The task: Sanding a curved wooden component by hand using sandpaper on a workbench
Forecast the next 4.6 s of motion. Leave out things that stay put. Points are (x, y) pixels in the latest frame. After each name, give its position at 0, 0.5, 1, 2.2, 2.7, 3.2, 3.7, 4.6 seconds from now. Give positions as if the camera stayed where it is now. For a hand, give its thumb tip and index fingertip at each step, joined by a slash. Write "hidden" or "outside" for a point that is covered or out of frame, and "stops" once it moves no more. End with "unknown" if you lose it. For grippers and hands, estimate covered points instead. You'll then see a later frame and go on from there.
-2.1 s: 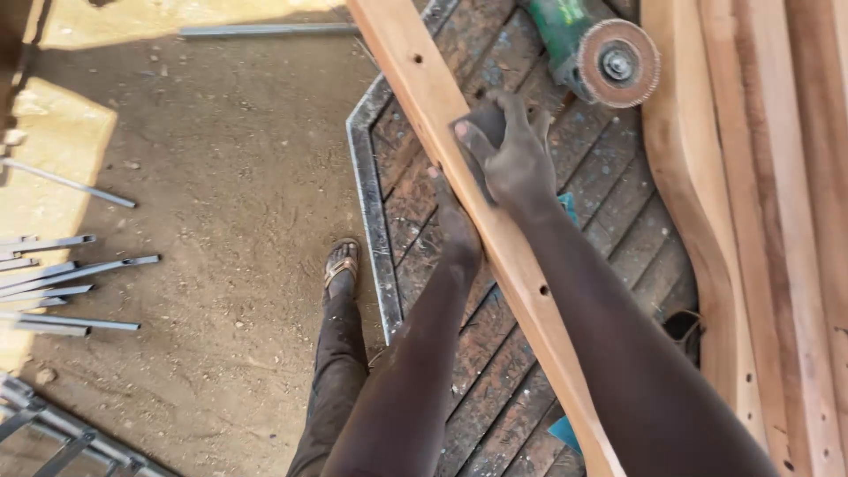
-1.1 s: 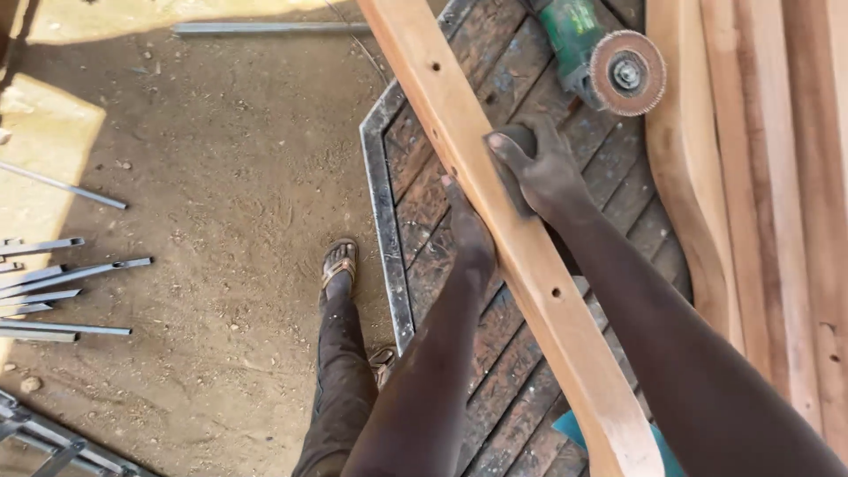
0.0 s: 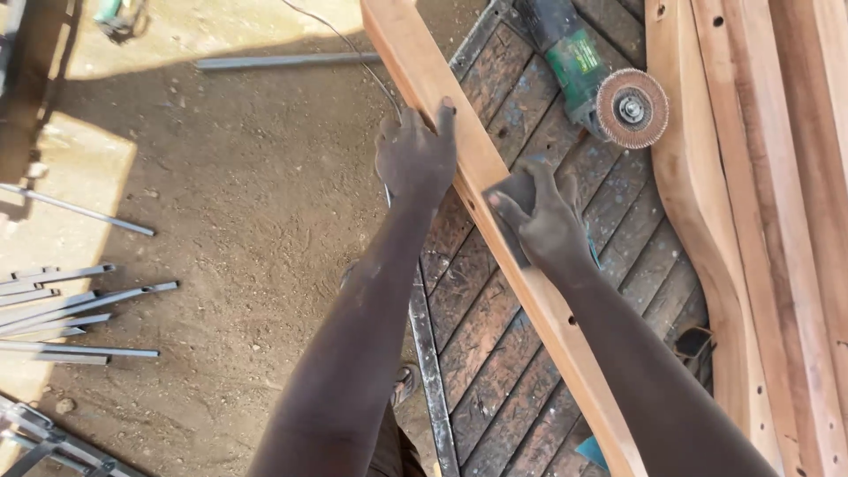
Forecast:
curved wooden piece with drilled holes: (541, 291) (545, 296) (514, 251) (505, 221) (468, 179) (457, 149) (451, 138) (459, 127)
folded dark sandpaper sheet with teal backing: (511, 207) (523, 223) (527, 233) (540, 247) (462, 128) (434, 59) (418, 41) outside
left hand: (451, 105)/(417, 126) (409, 120)/(405, 119) (418, 129)/(409, 123) (402, 136)/(393, 112) (391, 82)/(401, 122) (359, 38)/(382, 62) outside outside/(401, 24)
right hand: (490, 198)/(519, 166) (502, 215)/(525, 184) (505, 227)/(536, 195) (525, 236)/(549, 210) (439, 111)/(470, 95) (411, 44)/(442, 29) (395, 17)/(430, 11) outside

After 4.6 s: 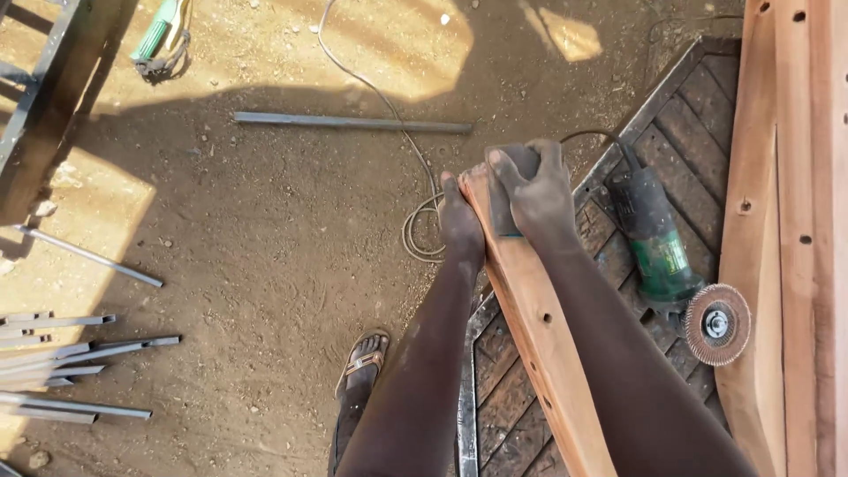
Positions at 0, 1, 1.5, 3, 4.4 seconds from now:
folded dark sandpaper sheet with teal backing: (510, 178) (490, 185) (498, 202) (523, 209) (522, 205)
left hand: (454, 169)/(488, 190) (452, 178)/(484, 195) (456, 173)/(493, 193) (459, 171)/(492, 183) (470, 162)/(502, 174)
right hand: (492, 157)/(526, 149) (465, 173)/(504, 152) (478, 191)/(513, 163) (508, 179)/(536, 181) (509, 176)/(539, 169)

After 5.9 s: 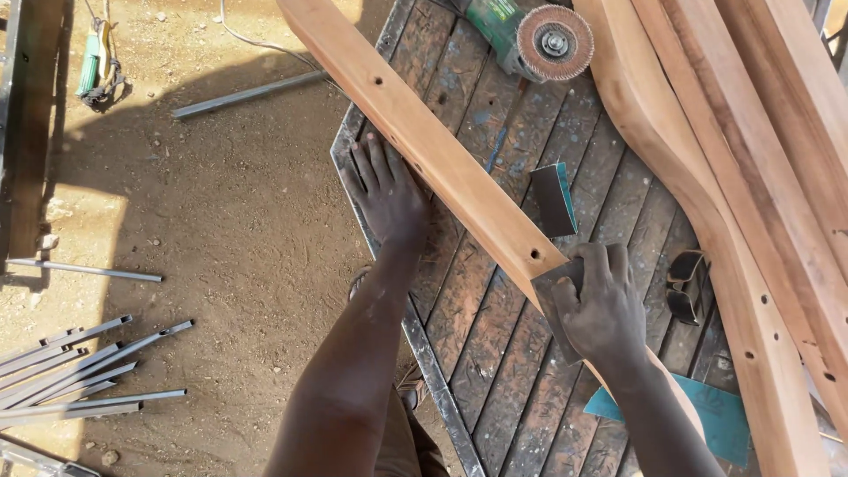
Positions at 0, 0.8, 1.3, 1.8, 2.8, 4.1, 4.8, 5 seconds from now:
curved wooden piece with drilled holes: (501, 228) (491, 236) (477, 210) (488, 224) (463, 196) (462, 192) (474, 208) (473, 209)
folded dark sandpaper sheet with teal backing: (560, 294) (462, 176) (520, 225) (548, 249) (526, 218) (505, 195) (550, 212) (527, 228)
right hand: (561, 280)/(574, 254) (456, 148)/(469, 131) (492, 249)/(525, 200) (567, 222)/(560, 205) (484, 157)/(504, 122) (517, 239)/(508, 190) (571, 227)/(560, 228) (548, 238)/(551, 183)

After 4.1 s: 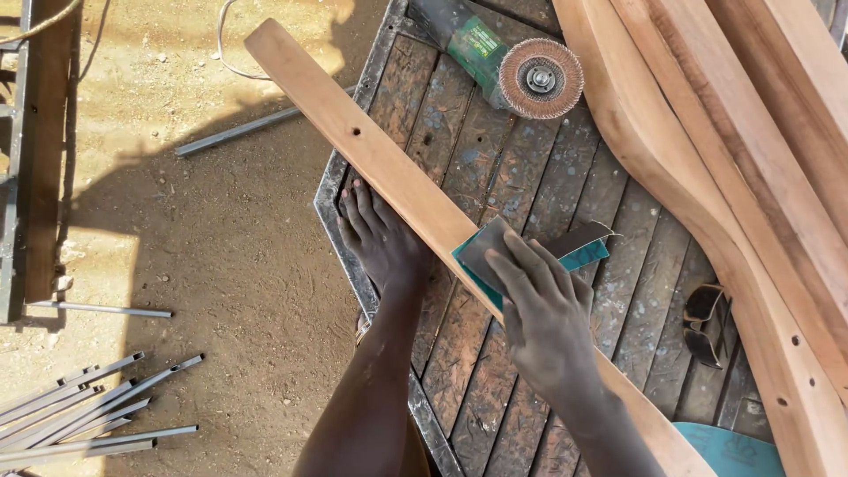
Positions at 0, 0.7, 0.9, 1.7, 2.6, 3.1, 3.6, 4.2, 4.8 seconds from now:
curved wooden piece with drilled holes: (453, 238) (467, 256) (466, 254) (478, 264) (461, 255) (449, 246) (479, 258) (473, 263) (467, 256)
folded dark sandpaper sheet with teal backing: (490, 257) (538, 282) (517, 291) (551, 317) (445, 210) (453, 192) (518, 260) (493, 245) (487, 252)
right hand: (507, 303)/(492, 255) (561, 301)/(550, 300) (541, 302)/(541, 241) (520, 331)/(572, 275) (431, 183)/(463, 135) (431, 184)/(450, 158) (499, 257)/(515, 236) (465, 241)/(502, 204) (456, 252)/(494, 213)

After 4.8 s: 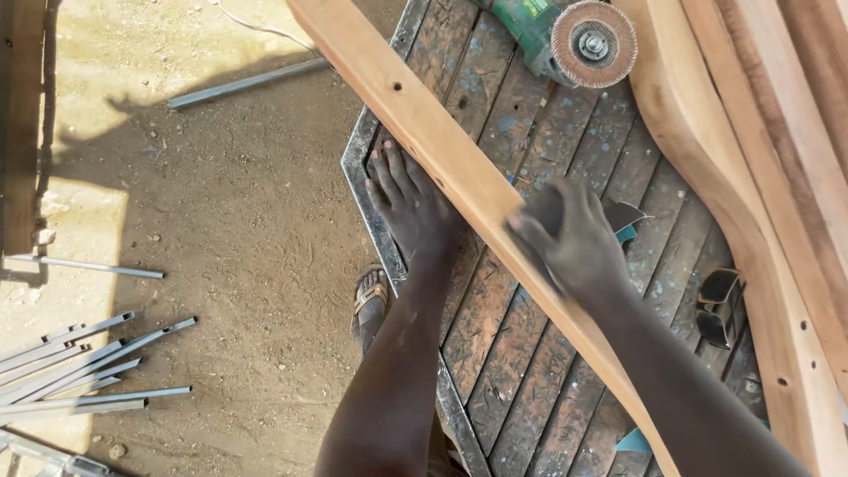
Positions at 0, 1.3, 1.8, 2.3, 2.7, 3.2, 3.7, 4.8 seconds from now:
curved wooden piece with drilled holes: (501, 228) (457, 189) (410, 129) (416, 147) (436, 154) (536, 261) (583, 305) (589, 305)
folded dark sandpaper sheet with teal backing: (539, 223) (428, 111) (392, 90) (376, 53) (369, 28) (613, 331) (680, 393) (648, 346)
left hand: (438, 181)/(401, 151) (369, 116)/(374, 130) (368, 105)/(360, 110) (347, 86)/(356, 109) (344, 75)/(350, 102) (511, 283)/(500, 244) (586, 350)/(571, 318) (598, 307)/(515, 280)
right hand: (510, 220)/(546, 183) (405, 108)/(433, 76) (369, 88)/(409, 56) (359, 50)/(393, 9) (357, 18)/outside (603, 335)/(628, 283) (666, 392)/(688, 355) (643, 339)/(663, 316)

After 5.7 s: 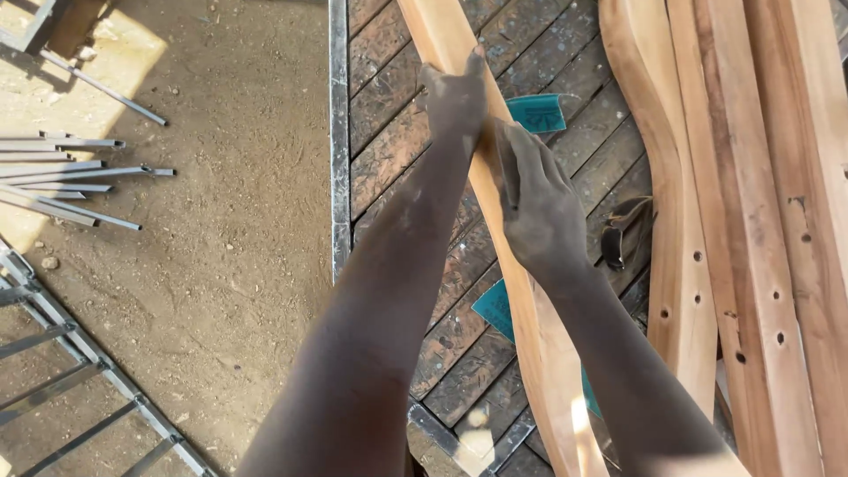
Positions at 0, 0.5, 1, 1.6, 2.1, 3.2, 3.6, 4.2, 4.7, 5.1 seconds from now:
curved wooden piece with drilled holes: (493, 186) (506, 180) (500, 163) (509, 184) (502, 175) (514, 209) (516, 218) (509, 200) (513, 206) (513, 205)
folded dark sandpaper sheet with teal backing: (504, 159) (546, 211) (533, 187) (539, 222) (528, 194) (561, 254) (581, 266) (567, 219) (564, 240) (559, 242)
left hand: (476, 48)/(439, 70) (479, 46)/(444, 72) (482, 49)/(444, 70) (477, 43)/(424, 61) (479, 50)/(436, 70) (487, 85)/(439, 103) (490, 85)/(441, 105) (483, 81)/(432, 101) stops
right hand: (507, 177)/(509, 128) (509, 244)/(512, 207) (501, 230)/(502, 184) (509, 266)/(505, 222) (491, 228)/(499, 190) (524, 301)/(532, 233) (561, 306)/(544, 259) (547, 266)/(526, 207) (548, 291)/(530, 244) (538, 286)/(524, 248)

